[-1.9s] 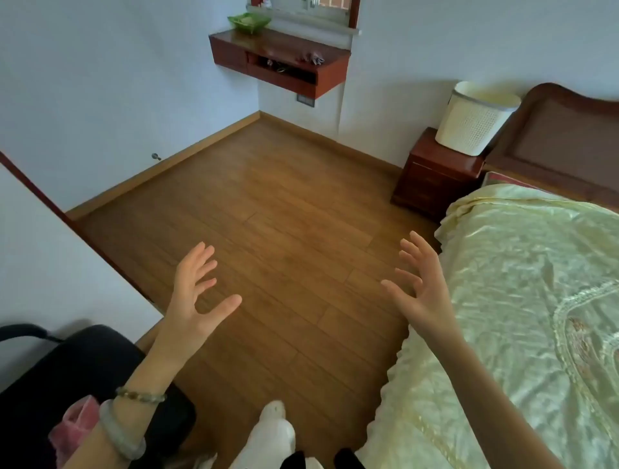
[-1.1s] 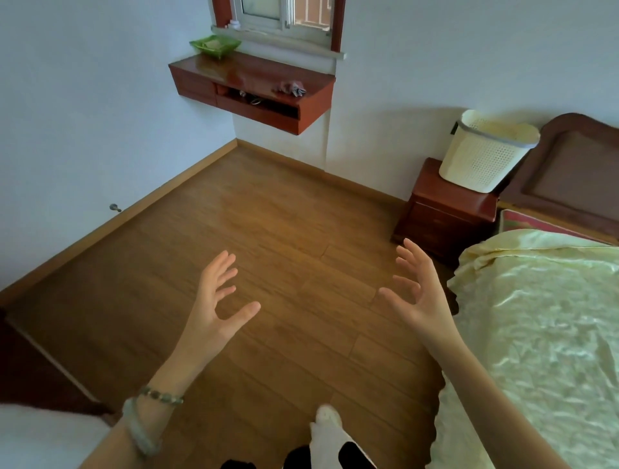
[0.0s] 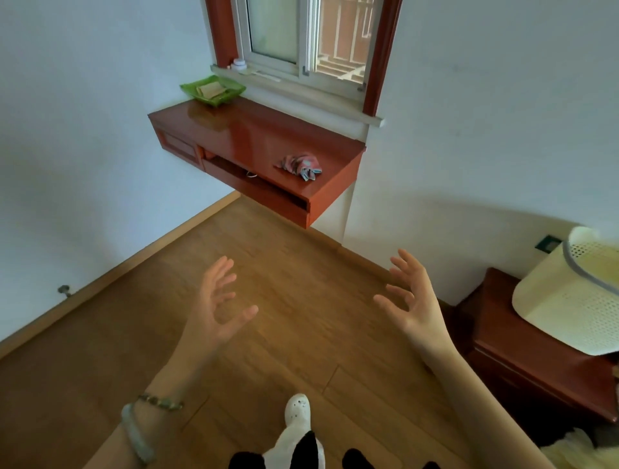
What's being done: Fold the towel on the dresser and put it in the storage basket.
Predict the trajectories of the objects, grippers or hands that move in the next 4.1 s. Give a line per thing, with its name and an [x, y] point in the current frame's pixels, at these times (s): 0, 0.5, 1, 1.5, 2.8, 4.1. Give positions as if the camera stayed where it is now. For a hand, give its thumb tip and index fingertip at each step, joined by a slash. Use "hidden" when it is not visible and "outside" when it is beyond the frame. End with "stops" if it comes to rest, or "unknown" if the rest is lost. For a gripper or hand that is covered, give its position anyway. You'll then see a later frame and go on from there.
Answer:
pink and blue polka-dot towel: [301, 165] [301, 165] [301, 165] [301, 165] [299, 118] [304, 97]
left hand: [259, 306]/[231, 252] [281, 178]/[263, 154] [284, 143]/[268, 127] [287, 155]/[281, 141] [285, 114]/[286, 113] [277, 104]/[281, 101]
right hand: [370, 292]/[397, 248] [347, 176]/[364, 143] [330, 135]/[338, 114] [326, 145]/[328, 132] [320, 94]/[317, 92] [318, 60]/[314, 61]

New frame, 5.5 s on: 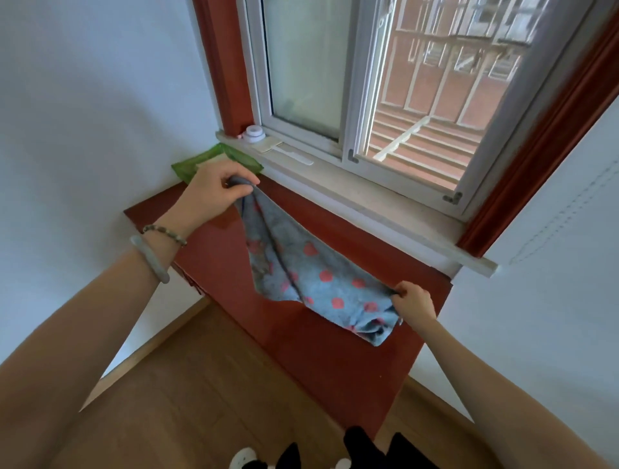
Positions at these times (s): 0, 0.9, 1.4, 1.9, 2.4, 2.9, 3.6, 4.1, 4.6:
pink and blue polka-dot towel: [309, 273] [270, 284] [295, 299] [307, 288] [303, 285] [300, 289] [298, 287] [310, 283] [340, 299]
left hand: [250, 188]/[262, 180] [206, 201]/[208, 198] [253, 224]/[255, 223] [276, 217]/[277, 216] [254, 242]/[252, 234] [239, 261]/[237, 253] [229, 262]/[233, 256] [256, 270]/[257, 260] [353, 329]/[356, 322]
right hand: [399, 301]/[390, 298] [386, 278]/[387, 285] [386, 297]/[386, 299] [399, 291]/[399, 292] [347, 270]/[350, 265] [282, 222]/[280, 218] [274, 227]/[270, 222] [316, 225]/[312, 221] [399, 278]/[390, 275]

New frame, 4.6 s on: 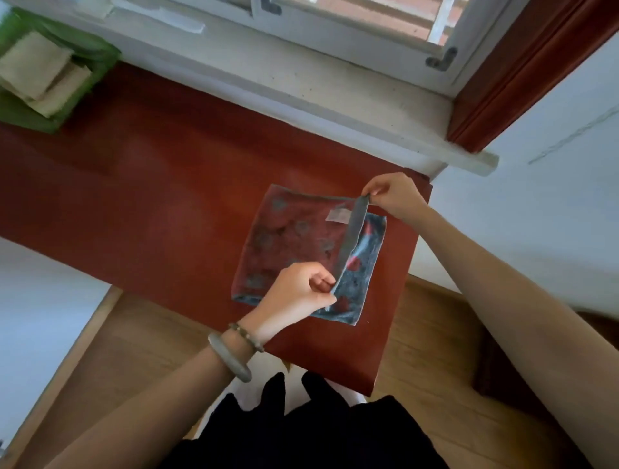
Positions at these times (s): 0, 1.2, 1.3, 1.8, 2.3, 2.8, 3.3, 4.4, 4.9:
pink and blue polka-dot towel: [305, 250] [311, 254] [317, 257] [304, 254] [290, 255] [290, 252] [292, 253] [285, 253] [287, 253]
left hand: [334, 299]/[335, 287] [360, 316]/[359, 305] [367, 325]/[365, 313] [291, 306]/[289, 300] [244, 293]/[240, 289] [247, 305]/[250, 293] [238, 304]/[249, 291] [265, 223]/[266, 220] [268, 244]/[256, 236]
right hand: [374, 200]/[362, 197] [381, 217]/[381, 215] [387, 224]/[386, 218] [322, 194]/[324, 196] [289, 195]/[287, 192] [297, 269]/[291, 265] [295, 339]/[292, 314] [314, 235]/[320, 225] [308, 251]/[327, 252]

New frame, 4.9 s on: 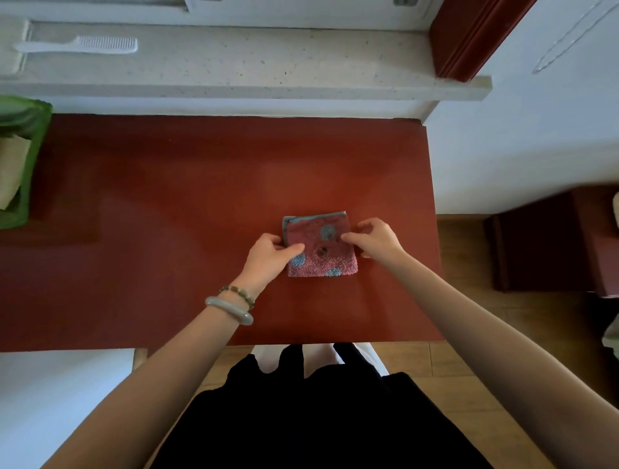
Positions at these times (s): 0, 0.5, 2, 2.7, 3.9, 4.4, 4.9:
pink and blue polka-dot towel: [319, 246] [320, 244] outside outside outside outside outside
left hand: [302, 245]/[285, 243] [297, 249]/[299, 237] outside outside outside outside outside
right hand: [342, 236]/[357, 230] [340, 252]/[335, 238] outside outside outside outside outside

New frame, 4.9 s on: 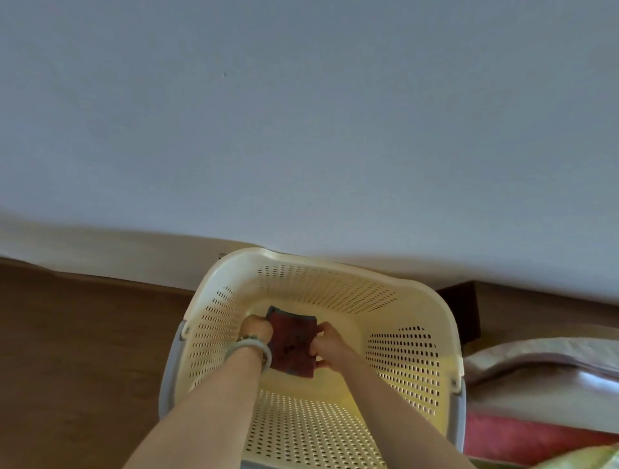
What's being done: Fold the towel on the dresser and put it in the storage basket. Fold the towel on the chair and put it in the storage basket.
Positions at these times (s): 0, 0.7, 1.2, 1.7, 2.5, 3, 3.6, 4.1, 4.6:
pink and blue polka-dot towel: [291, 341] [283, 343] [272, 367] [272, 367] hidden hidden hidden hidden hidden
left hand: [262, 326]/[261, 324] [264, 317]/[255, 311] [245, 429]/[223, 300] unknown
right hand: [316, 353]/[310, 335] [304, 350]/[305, 319] [314, 391]/[305, 272] unknown

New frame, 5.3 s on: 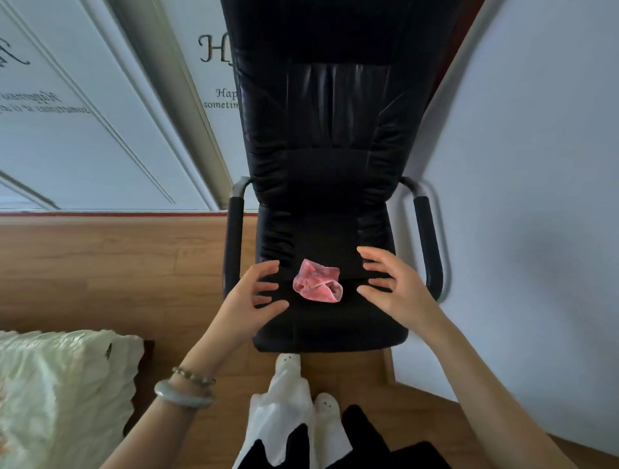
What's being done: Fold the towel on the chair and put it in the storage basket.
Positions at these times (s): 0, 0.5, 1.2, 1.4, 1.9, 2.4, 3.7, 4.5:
pink floral towel: [318, 281] [318, 281] [321, 280] [321, 278] [321, 240] [313, 229] [331, 281] [329, 279]
left hand: [286, 303]/[279, 263] [302, 274]/[303, 261] [318, 287]/[320, 279] [317, 285]/[315, 280] [298, 224]/[302, 220] [289, 207]/[295, 203] [293, 302]/[298, 298] [291, 261]/[290, 256]
right hand: [355, 286]/[356, 245] [342, 271]/[343, 257] [338, 289]/[337, 289] [337, 284]/[337, 284] [334, 245]/[332, 238] [359, 232]/[354, 228] [373, 304]/[371, 303] [365, 263]/[365, 261]

